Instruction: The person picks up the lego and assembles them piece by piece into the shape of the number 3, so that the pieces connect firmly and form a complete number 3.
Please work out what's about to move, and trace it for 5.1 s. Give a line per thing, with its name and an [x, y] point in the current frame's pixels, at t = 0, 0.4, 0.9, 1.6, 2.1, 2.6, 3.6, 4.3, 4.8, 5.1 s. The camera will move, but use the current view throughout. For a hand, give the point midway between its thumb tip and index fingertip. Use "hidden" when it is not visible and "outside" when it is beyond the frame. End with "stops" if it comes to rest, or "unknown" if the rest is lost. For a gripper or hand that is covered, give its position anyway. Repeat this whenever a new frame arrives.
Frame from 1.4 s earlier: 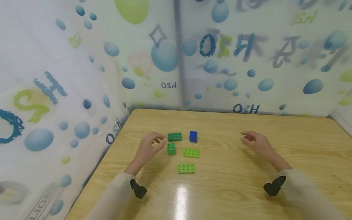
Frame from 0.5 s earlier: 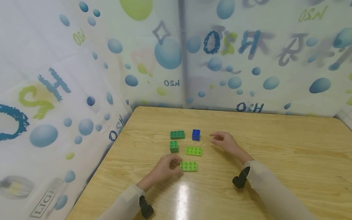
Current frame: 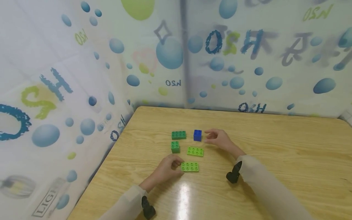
blue 2x2 lego brick: [197, 135] [197, 135] [198, 135] [200, 136] [198, 142] [197, 153] [194, 162] stops
right hand: [202, 137] [198, 136] [196, 135] [198, 136] [197, 142] [196, 154] [192, 166] [193, 168] [193, 164] [198, 155]

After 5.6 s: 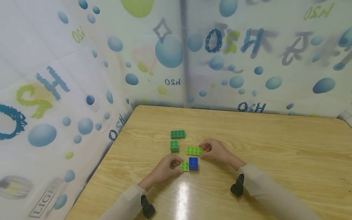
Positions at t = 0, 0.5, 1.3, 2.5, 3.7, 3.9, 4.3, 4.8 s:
lime green 2x4 lego plate: [195, 151] [194, 150] [193, 148] [189, 159] stops
right hand: [197, 152] [195, 152] [194, 150] [190, 162] [190, 164] [190, 164] [196, 156] [186, 147]

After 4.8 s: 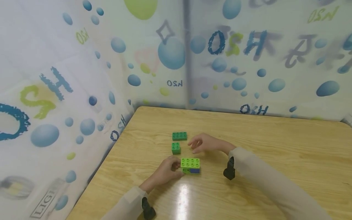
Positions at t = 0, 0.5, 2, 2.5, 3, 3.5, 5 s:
green 2x2 lego brick: [176, 148] [176, 148] [176, 148] [181, 147] [188, 145] [192, 146] [197, 156]
right hand: [187, 149] [179, 144] [173, 147] [178, 146] [185, 144] [189, 144] [193, 155]

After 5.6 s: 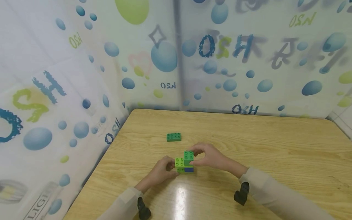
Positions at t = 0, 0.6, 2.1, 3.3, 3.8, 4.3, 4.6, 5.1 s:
right hand: [185, 157] [185, 159] [192, 153] [178, 136] stops

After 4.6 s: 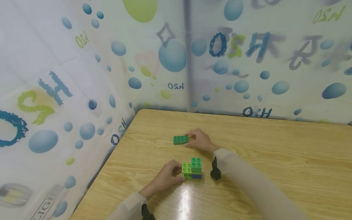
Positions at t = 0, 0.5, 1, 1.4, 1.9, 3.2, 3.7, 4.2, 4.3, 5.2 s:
dark green 2x4 lego brick: [181, 140] [183, 140] [186, 142] [191, 143] [193, 143] [191, 150] [191, 155] [190, 160] stops
right hand: [182, 140] [183, 140] [187, 141] [192, 142] [195, 142] [194, 149] [194, 155] [193, 159] [193, 159] [193, 162]

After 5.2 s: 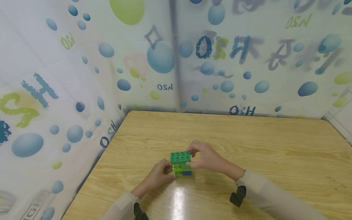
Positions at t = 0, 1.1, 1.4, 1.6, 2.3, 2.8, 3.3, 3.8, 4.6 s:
blue 2x2 lego brick: [187, 173] [187, 173] [187, 173] [187, 173] [187, 173] [186, 174] [187, 173] [188, 170] [188, 163]
lime green 2x4 lego plate: [180, 168] [180, 168] [180, 168] [180, 168] [180, 168] [179, 169] [180, 166] [182, 161] [183, 155]
green 2x2 lego brick: [186, 167] [186, 167] [186, 167] [186, 167] [186, 167] [185, 168] [187, 166] [188, 159] [188, 151]
dark green 2x4 lego brick: [180, 158] [181, 158] [180, 158] [180, 158] [181, 158] [180, 159] [181, 155] [182, 148] [184, 140]
left hand: [172, 173] [172, 174] [173, 173] [172, 173] [170, 166] [170, 166] [171, 165] [173, 160] [174, 153]
right hand: [183, 159] [184, 162] [183, 162] [183, 161] [189, 165] [185, 167] [186, 164] [188, 159] [188, 153]

